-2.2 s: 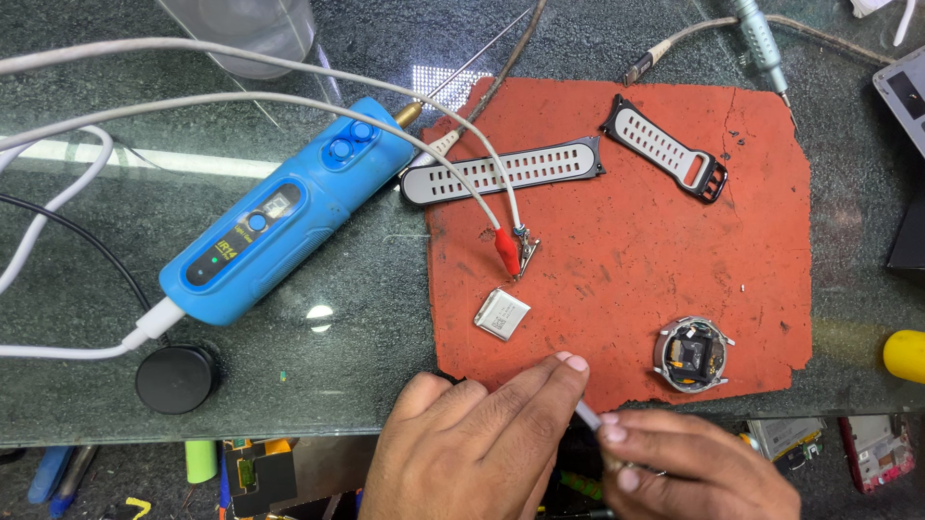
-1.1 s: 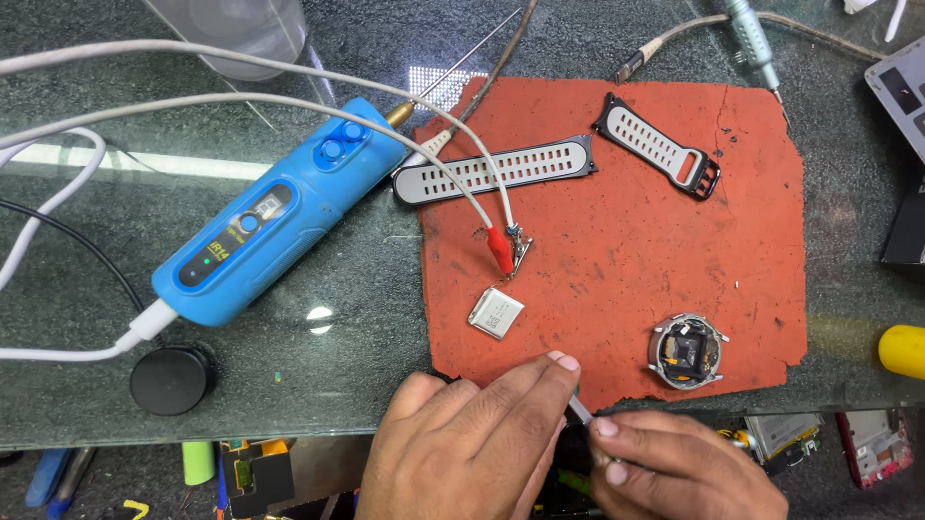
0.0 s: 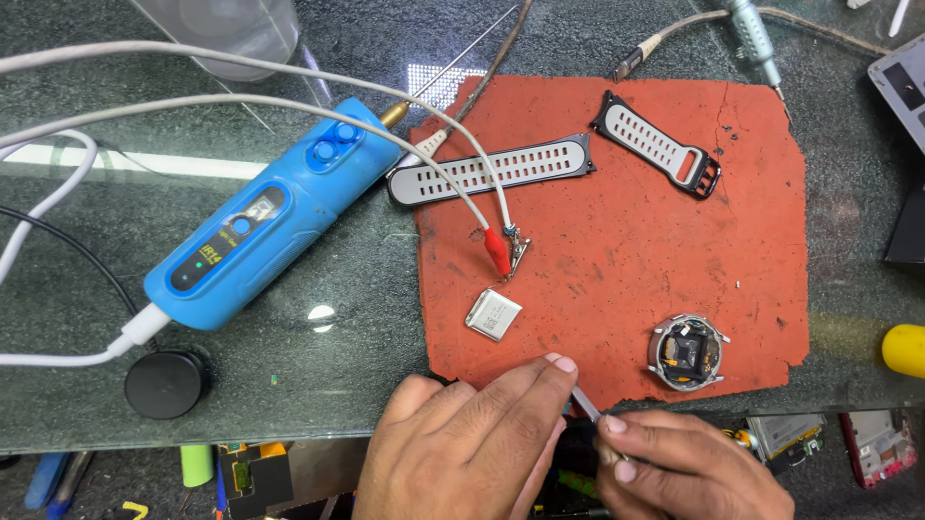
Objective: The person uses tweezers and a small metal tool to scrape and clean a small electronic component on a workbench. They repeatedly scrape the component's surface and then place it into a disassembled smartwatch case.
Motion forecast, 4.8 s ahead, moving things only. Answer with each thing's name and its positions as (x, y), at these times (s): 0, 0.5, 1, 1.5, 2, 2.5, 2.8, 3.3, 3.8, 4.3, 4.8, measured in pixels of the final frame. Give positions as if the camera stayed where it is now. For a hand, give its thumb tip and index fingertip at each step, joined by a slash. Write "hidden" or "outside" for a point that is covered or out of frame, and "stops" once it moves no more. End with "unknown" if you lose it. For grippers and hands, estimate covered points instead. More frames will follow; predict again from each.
metal tweezers: (594, 415) (593, 418) (593, 420) (591, 424) (589, 421) (592, 414) (587, 418) (694, 465) (689, 467) (673, 476) (669, 471)
left hand: (550, 430)/(553, 366) (548, 431)/(556, 367) (546, 430)/(554, 366) (548, 428)/(553, 364) (546, 434)/(554, 366) (547, 430)/(555, 366) (546, 430)/(555, 368) (535, 441)/(556, 367) stops
right hand: (595, 459)/(625, 455) (592, 471)/(623, 464) (603, 479)/(619, 458) (602, 487)/(619, 467) (598, 491)/(618, 465) (590, 467)/(621, 457) (589, 481)/(617, 468) (637, 436)/(663, 433) (633, 435)/(657, 431) (623, 441)/(649, 442) (619, 435)/(648, 433)

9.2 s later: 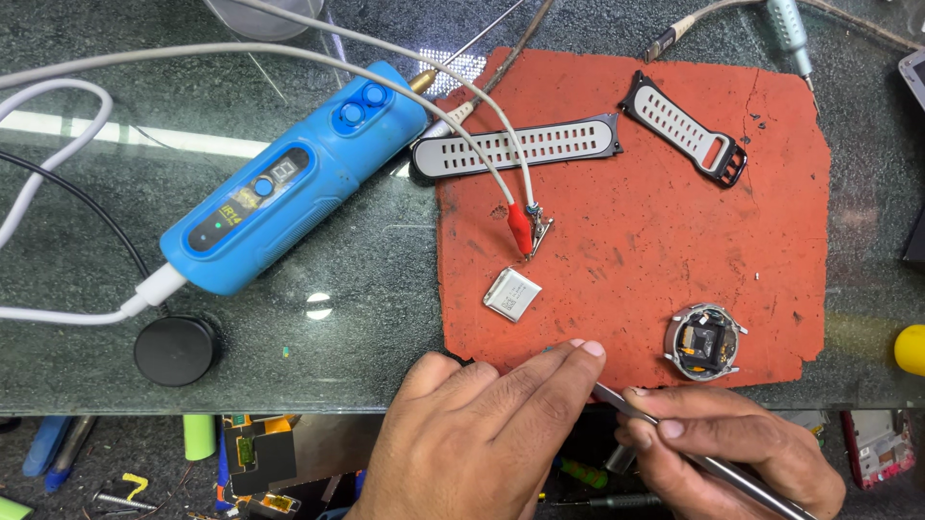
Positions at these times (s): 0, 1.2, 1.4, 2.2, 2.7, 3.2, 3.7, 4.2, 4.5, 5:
metal tweezers: (702, 459) (696, 466) (698, 470) outside outside outside (594, 484) (709, 476) (682, 468) (691, 457)
small teal circuit board: hidden hidden hidden (608, 409) (632, 416) (607, 407) (610, 401) (600, 385) hidden hidden
left hand: (548, 420)/(578, 344) (554, 425)/(580, 347) (557, 435)/(587, 351) (593, 469)/(616, 417) (603, 423)/(608, 395) (598, 424)/(597, 376) (589, 436)/(615, 367) (562, 408)/(588, 350) (569, 391)/(593, 346) (590, 397)/(596, 343)
right hand: (642, 424)/(668, 418) (631, 422)/(661, 422) (631, 426)/(669, 435) (764, 513)/(770, 500) (758, 512)/(728, 481) (763, 514)/(730, 490) (589, 506)/(586, 433) (800, 501)/(777, 508) (778, 459)/(749, 472) (699, 459)/(725, 449)

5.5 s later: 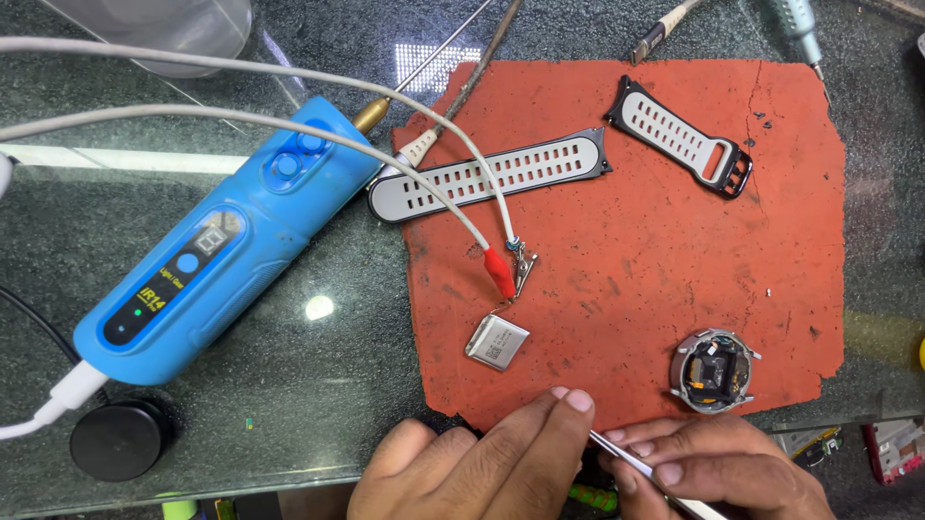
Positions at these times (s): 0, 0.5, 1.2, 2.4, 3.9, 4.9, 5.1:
metal tweezers: (673, 491) (676, 487) (678, 485) (674, 485) outside outside outside
left hand: (565, 459)/(571, 404) (560, 463)/(568, 405) (578, 452)/(568, 414) (578, 447)/(564, 409) outside/(617, 480) outside outside
right hand: (621, 463)/(666, 454) (619, 452)/(665, 447) (632, 446)/(683, 440) (624, 447)/(672, 441) outside outside/(763, 491) (752, 516)/(755, 485)

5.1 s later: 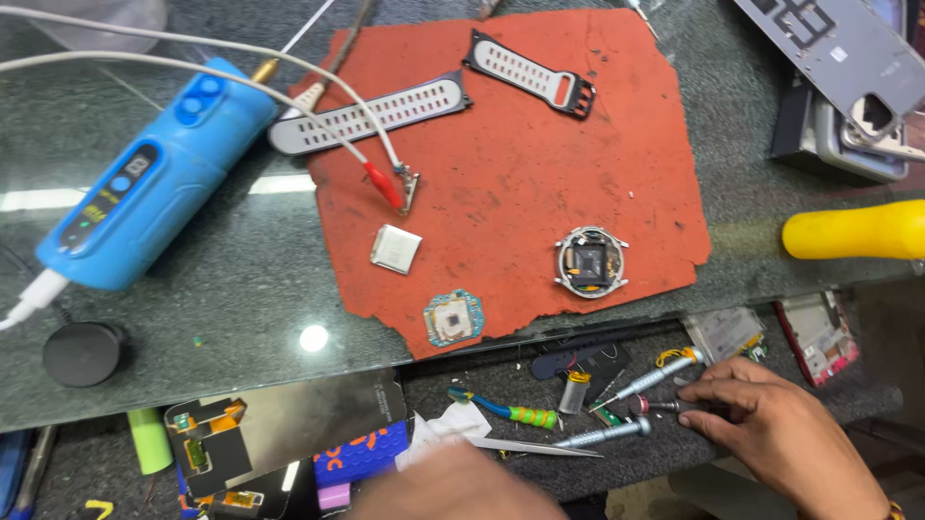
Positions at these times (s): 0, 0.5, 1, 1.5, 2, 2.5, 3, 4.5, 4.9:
small teal circuit board: (454, 319) (459, 321) (459, 319) (453, 314) (442, 302) stops
small flat metal blade: (684, 384) (689, 389) (621, 364) (506, 324) (486, 313) (488, 317) (490, 315) (491, 341) (489, 342)
left hand: (561, 473)/(543, 424) (481, 369)/(463, 307) (465, 360)/(466, 321) (459, 360)/(453, 335) (453, 350)/(444, 330) (457, 352)/(444, 333) (456, 353)/(443, 334) (441, 347)/(440, 335) (441, 346)/(441, 337)
right hand: (687, 423)/(688, 397) (694, 404)/(702, 388) (709, 421)/(718, 405) (537, 345)/(544, 314) (525, 330)/(521, 303) (526, 333)/(526, 304) (526, 330)/(526, 304) (525, 400)/(507, 365) (526, 401)/(508, 366)

